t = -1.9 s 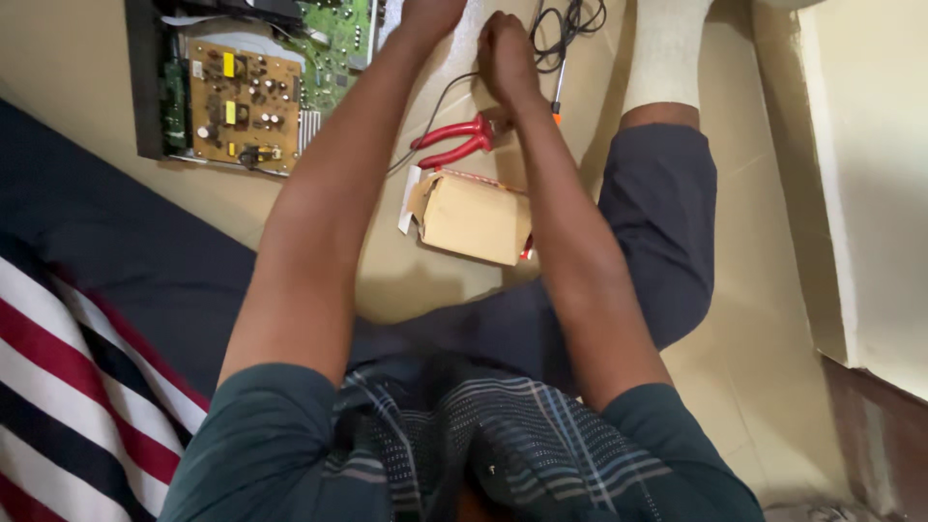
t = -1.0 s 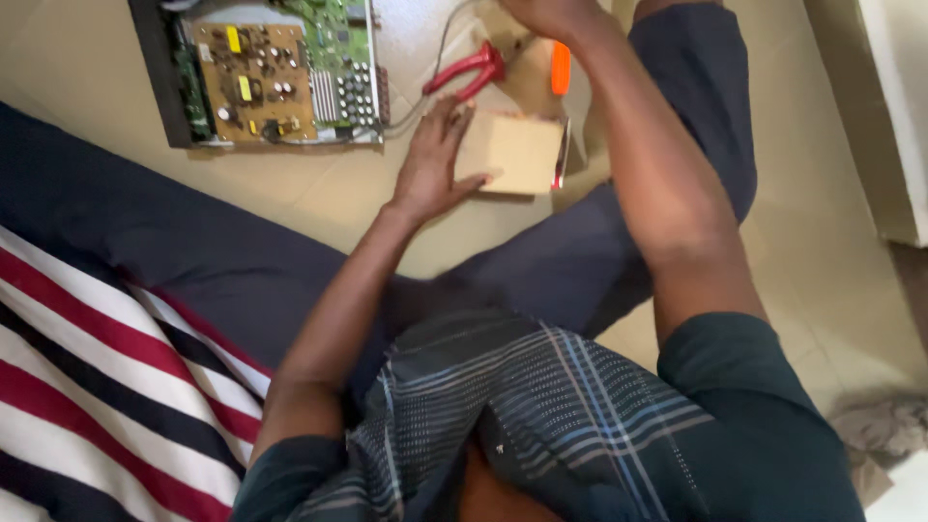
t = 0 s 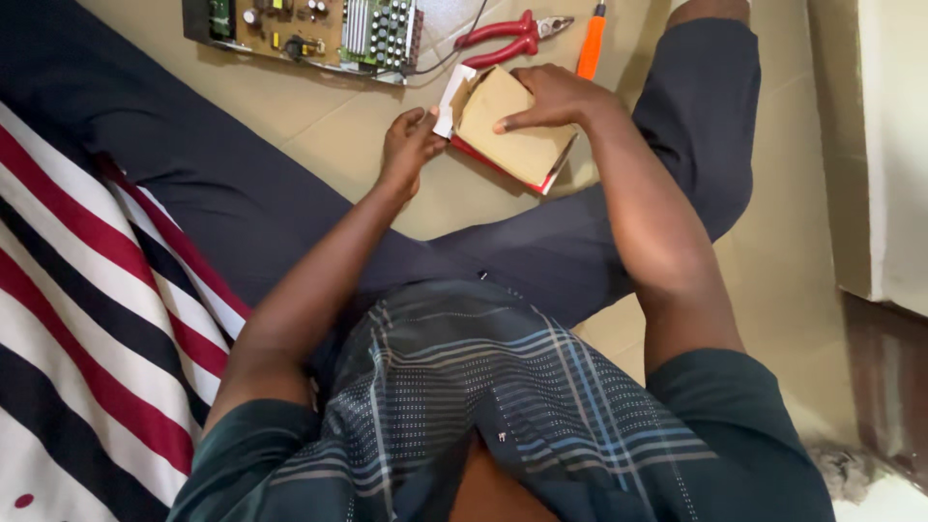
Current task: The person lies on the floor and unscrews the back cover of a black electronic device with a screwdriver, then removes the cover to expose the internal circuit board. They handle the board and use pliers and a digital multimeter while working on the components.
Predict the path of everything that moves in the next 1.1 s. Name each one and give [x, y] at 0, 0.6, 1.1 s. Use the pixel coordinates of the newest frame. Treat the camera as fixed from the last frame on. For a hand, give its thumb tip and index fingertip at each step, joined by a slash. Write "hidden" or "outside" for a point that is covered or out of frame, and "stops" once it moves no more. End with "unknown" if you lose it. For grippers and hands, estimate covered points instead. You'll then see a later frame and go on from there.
red and white digital multimeter box: [499, 144] [479, 157] [469, 162]
left hand: [440, 111]/[435, 110] [425, 111]/[427, 104] [447, 136]/[424, 110]
right hand: [502, 133]/[511, 95] [491, 125]/[495, 90] [498, 123]/[492, 71]

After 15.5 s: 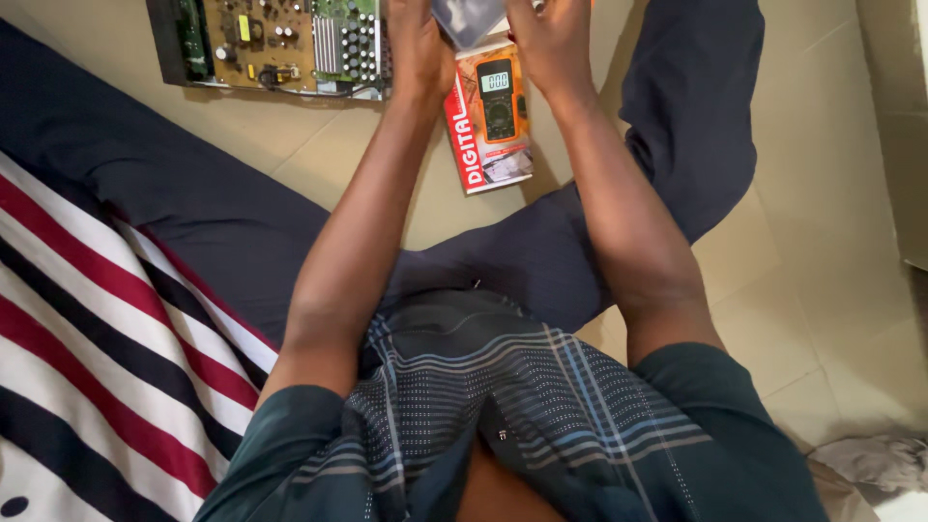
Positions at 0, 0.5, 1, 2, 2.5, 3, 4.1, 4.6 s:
black tool case with clear lid: [470, 15] [474, 25] [479, 26] [469, 22] [452, 28] [460, 28] [444, 32] [449, 32]

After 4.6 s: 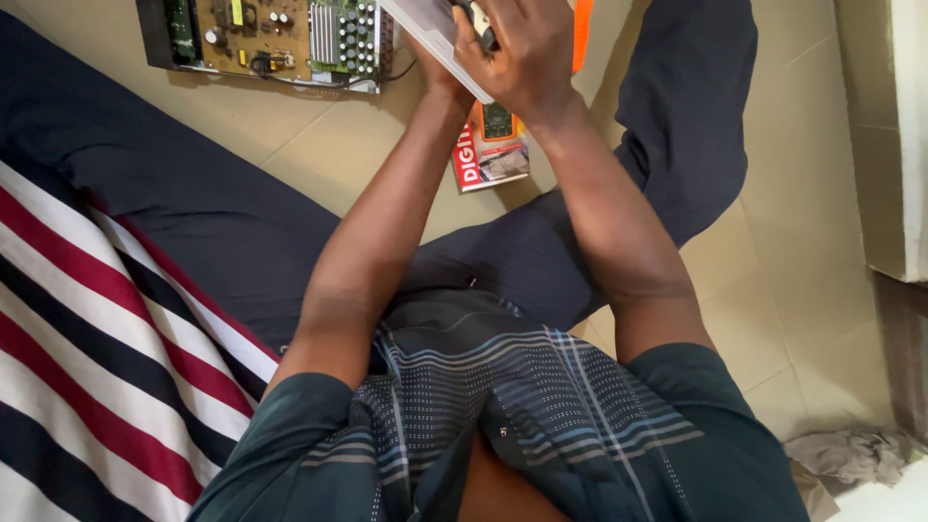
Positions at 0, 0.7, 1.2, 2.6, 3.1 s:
black tool case with clear lid: [450, 26] [465, 29] [429, 25] [432, 36] [438, 34]
black and yellow screwdriver handle: [483, 23] [563, 13] [612, 7] [573, 13] hidden
left hand: outside [435, 3]/outside outside [406, 6]/outside outside
right hand: [460, 14]/outside outside outside/[601, 12] [537, 4]/[552, 16] outside/[579, 17]

